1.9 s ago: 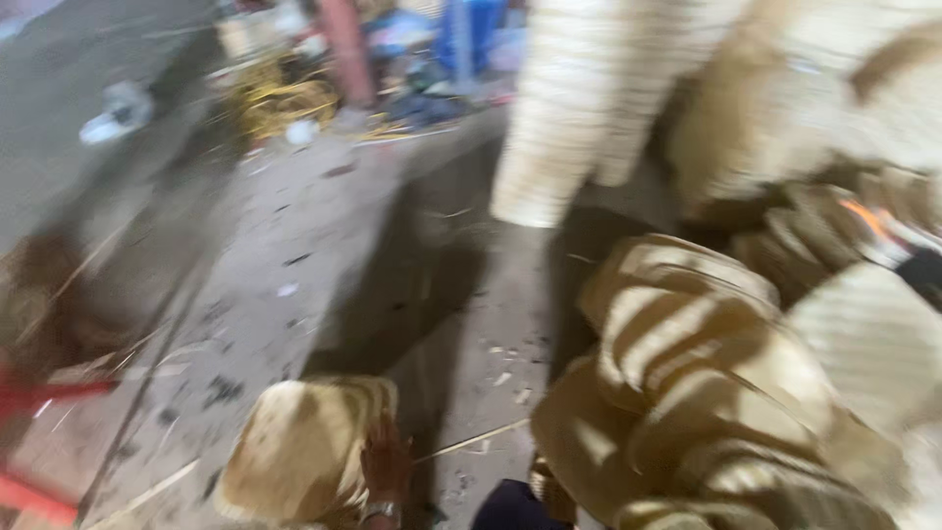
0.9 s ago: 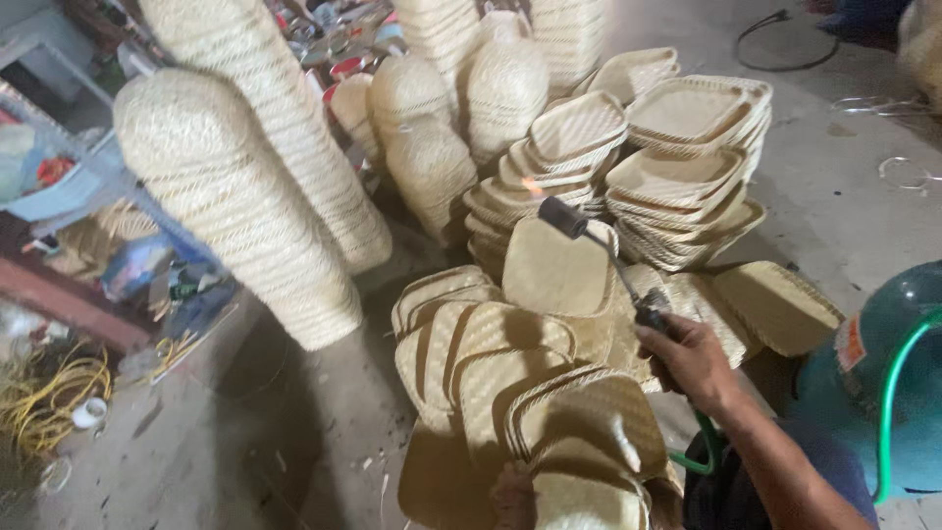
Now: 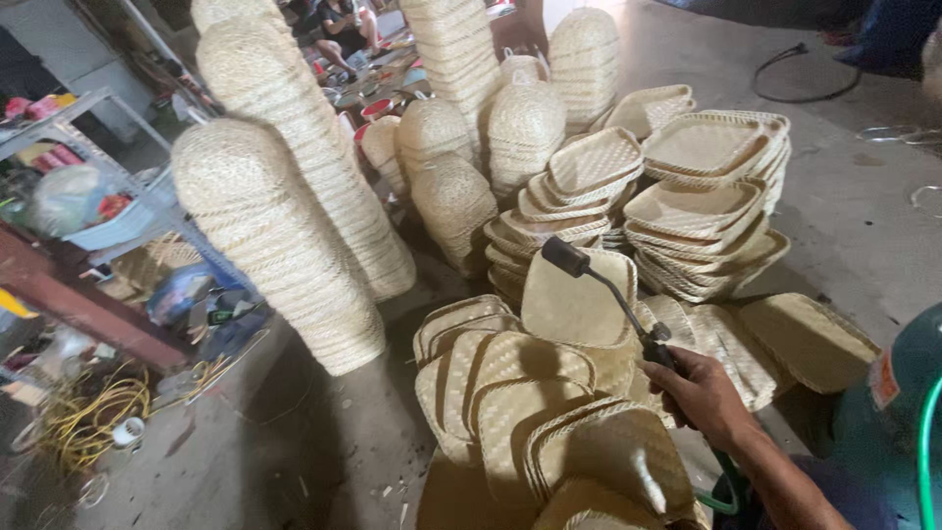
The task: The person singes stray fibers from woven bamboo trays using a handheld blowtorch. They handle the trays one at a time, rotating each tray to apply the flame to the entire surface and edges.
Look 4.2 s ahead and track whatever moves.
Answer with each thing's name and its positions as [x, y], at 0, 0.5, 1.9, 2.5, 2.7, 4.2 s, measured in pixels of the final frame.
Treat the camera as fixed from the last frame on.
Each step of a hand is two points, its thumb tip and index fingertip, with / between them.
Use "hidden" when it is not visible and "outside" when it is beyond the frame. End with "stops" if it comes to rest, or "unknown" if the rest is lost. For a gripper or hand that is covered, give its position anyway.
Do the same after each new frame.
handheld gas blowtorch: [615, 294] [550, 344] [471, 367] [481, 374] [508, 346] [488, 405]
square woven bamboo tray: [596, 515] [450, 428] [393, 427] [403, 409] [392, 406] [382, 379]
left hand: [530, 507]/[518, 507] [398, 434]/[399, 452] [366, 436]/[362, 428] [367, 431]/[370, 442] [355, 434]/[363, 442] [351, 432]/[356, 431]
right hand: [647, 365]/[653, 385] [607, 401]/[608, 409] [531, 402]/[523, 392] [538, 409]/[531, 396] [559, 391]/[560, 379] [553, 453]/[550, 433]

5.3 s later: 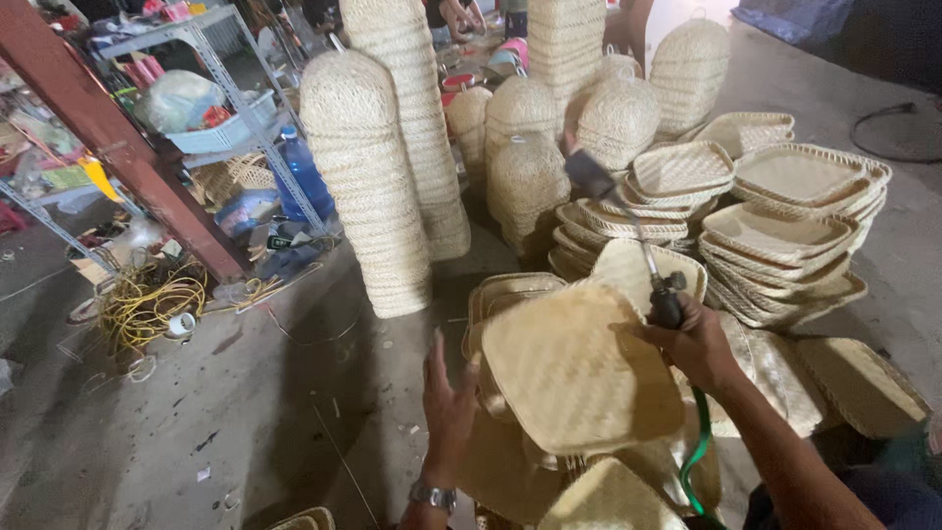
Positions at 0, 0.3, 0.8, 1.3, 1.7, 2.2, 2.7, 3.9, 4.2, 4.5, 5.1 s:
handheld gas blowtorch: [643, 243] [572, 297] [564, 361] [556, 406] [591, 372] [591, 351] [580, 310] [637, 359] [607, 367] [584, 384] [576, 345]
square woven bamboo tray: [580, 368] [586, 439] [523, 359] [463, 331] [443, 328] [455, 335] [478, 347] [431, 385] [458, 373] [484, 367] [471, 367]
left hand: [478, 366]/[439, 335] [530, 370]/[535, 361] [455, 358]/[462, 350] [407, 367]/[413, 361] [389, 369]/[397, 364] [397, 364]/[408, 361] [414, 364]/[419, 357] [435, 350]/[447, 326] [439, 345]/[434, 328] [461, 359]/[460, 352] [420, 373]/[428, 364]
right hand: [638, 328]/[658, 328] [607, 380]/[623, 367] [619, 409]/[611, 395] [613, 449]/[609, 437] [638, 430]/[633, 423] [644, 397]/[645, 393] [620, 357]/[614, 354] [697, 413]/[692, 412] [678, 425]/[668, 424] [646, 432]/[641, 431] [633, 387]/[622, 382]

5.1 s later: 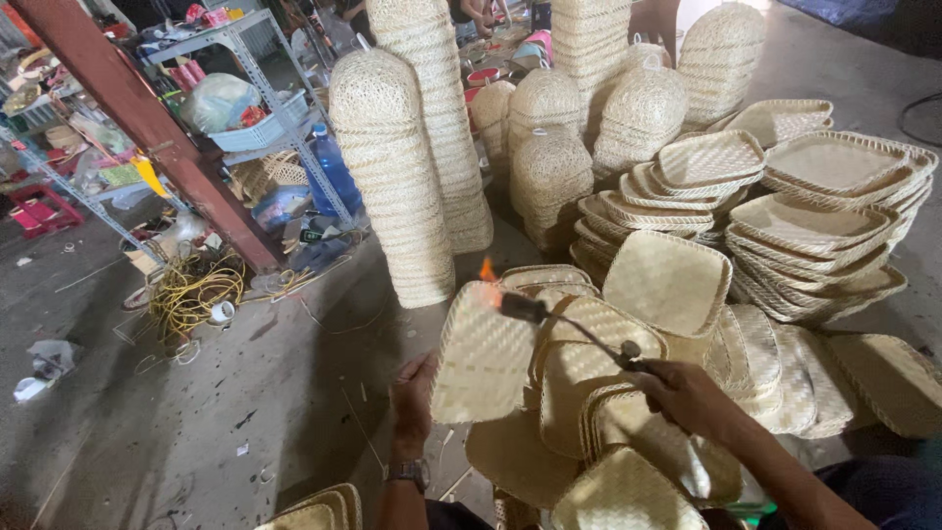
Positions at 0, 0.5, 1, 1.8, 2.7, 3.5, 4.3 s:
handheld gas blowtorch: [586, 334] [559, 335] [544, 385] [609, 353] [629, 353] [618, 311] [554, 386]
square woven bamboo tray: [483, 353] [478, 337] [437, 322] [429, 319] [460, 331] [478, 349] [435, 315]
left hand: [433, 358]/[441, 350] [427, 356]/[437, 344] [397, 363]/[398, 356] [370, 368]/[369, 358] [385, 363]/[394, 351] [406, 366]/[415, 359] [395, 358]/[394, 351]
right hand: [642, 376]/[631, 372] [613, 386]/[607, 380] [600, 427]/[598, 419] [676, 403]/[662, 389] [693, 384]/[678, 382] [675, 352]/[682, 375] [626, 428]/[617, 410]

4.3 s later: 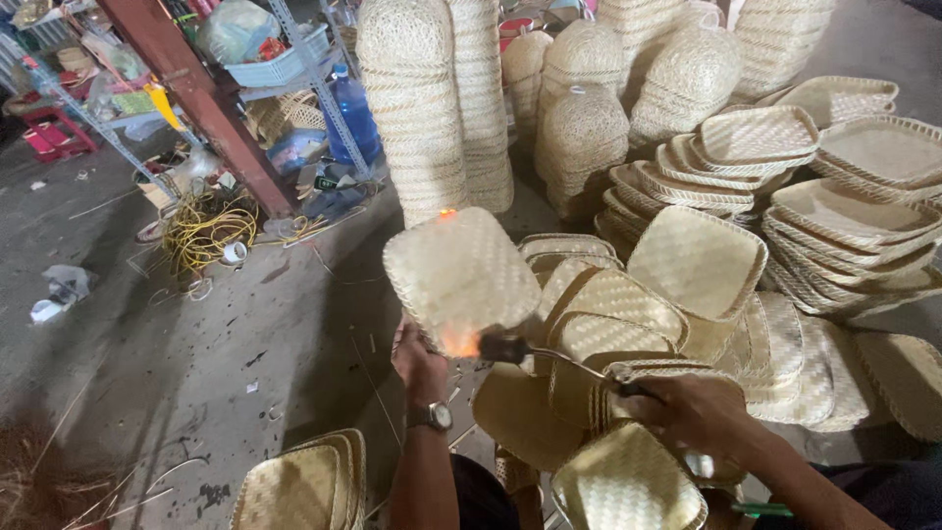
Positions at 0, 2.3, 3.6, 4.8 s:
handheld gas blowtorch: [570, 361] [673, 246] [765, 259] [626, 270]
square woven bamboo tray: [461, 280] [326, 433] stops
square woven bamboo tray: [674, 420] [674, 420] [690, 389] [534, 291]
left hand: [410, 321]/[410, 314] [378, 400]/[363, 384] [641, 370]/[642, 364] [475, 306]/[470, 299]
right hand: [641, 408]/[632, 390] [717, 332]/[726, 355] [776, 320]/[775, 343] [665, 321]/[654, 316]

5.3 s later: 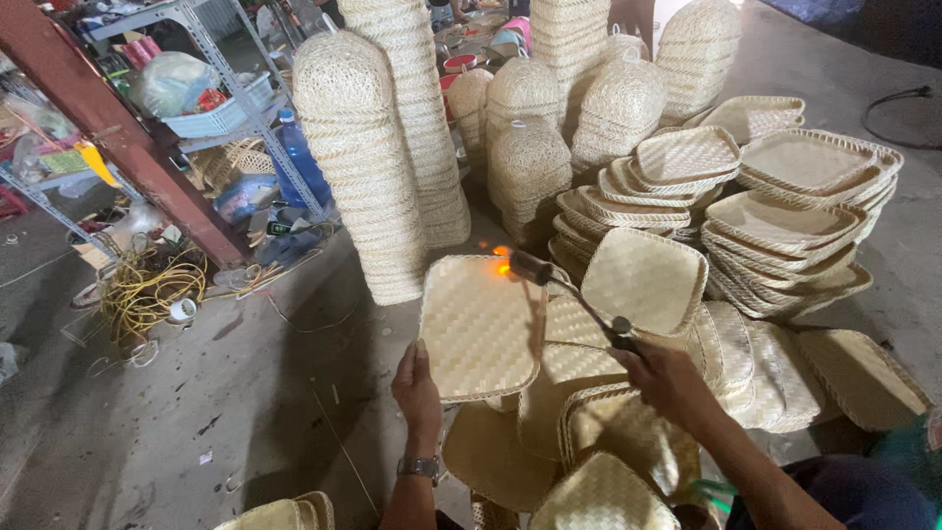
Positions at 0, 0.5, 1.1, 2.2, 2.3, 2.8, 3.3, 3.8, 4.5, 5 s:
handheld gas blowtorch: [584, 303] [604, 340] [570, 306] [625, 257] [636, 249] [641, 259] [567, 350] [553, 406] [592, 349] [590, 318]
square woven bamboo tray: [481, 328] [466, 313] [472, 318] [508, 313] [526, 318] [587, 412] [520, 348] [439, 313] [449, 316] [465, 337]
left hand: [422, 352]/[418, 340] [408, 348]/[405, 336] [411, 351]/[406, 341] [448, 371]/[452, 362] [449, 365]/[453, 363] [491, 363]/[506, 353] [454, 352]/[464, 349] [395, 348]/[409, 347] [396, 352]/[409, 352] [405, 353]/[416, 346]
right hand: [625, 353]/[615, 349] [652, 391]/[643, 388] [608, 355]/[598, 347] [603, 337]/[610, 337] [616, 332]/[623, 333] [657, 346]/[684, 350] [615, 399]/[609, 388] [610, 450]/[603, 435] [635, 395]/[635, 391] [624, 364]/[622, 360]

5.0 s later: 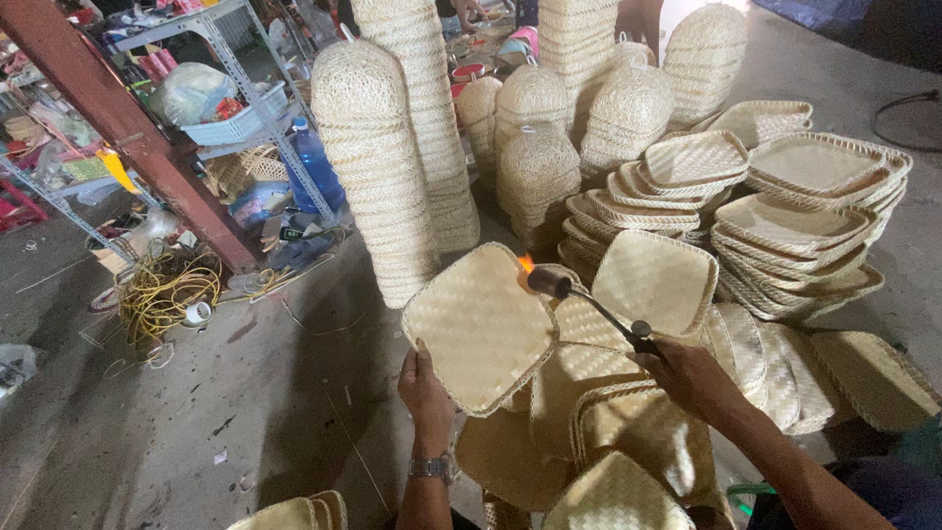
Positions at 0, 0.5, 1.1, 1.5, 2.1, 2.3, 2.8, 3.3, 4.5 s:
handheld gas blowtorch: [603, 311] [613, 322] [678, 320] [651, 346] [585, 342] [607, 328] [561, 358] [616, 318] [577, 332]
square woven bamboo tray: [480, 328] [482, 329] [498, 352] [489, 361] [497, 351] [497, 348] [492, 337] [488, 327] [473, 306]
left hand: [421, 345]/[431, 338] [421, 342]/[425, 341] [463, 318]/[462, 316] [487, 319]/[473, 306] [461, 356]/[464, 344] [439, 356]/[455, 360] [438, 357]/[456, 354] [427, 359]/[438, 350] [425, 351]/[440, 334]
right hand: [638, 356]/[635, 353] [650, 371]/[645, 362] [718, 386]/[715, 406] [700, 410]/[692, 415] [640, 385]/[633, 388] [646, 379]/[639, 381] [628, 401]/[614, 391] [661, 377]/[650, 371] [630, 396]/[621, 381]

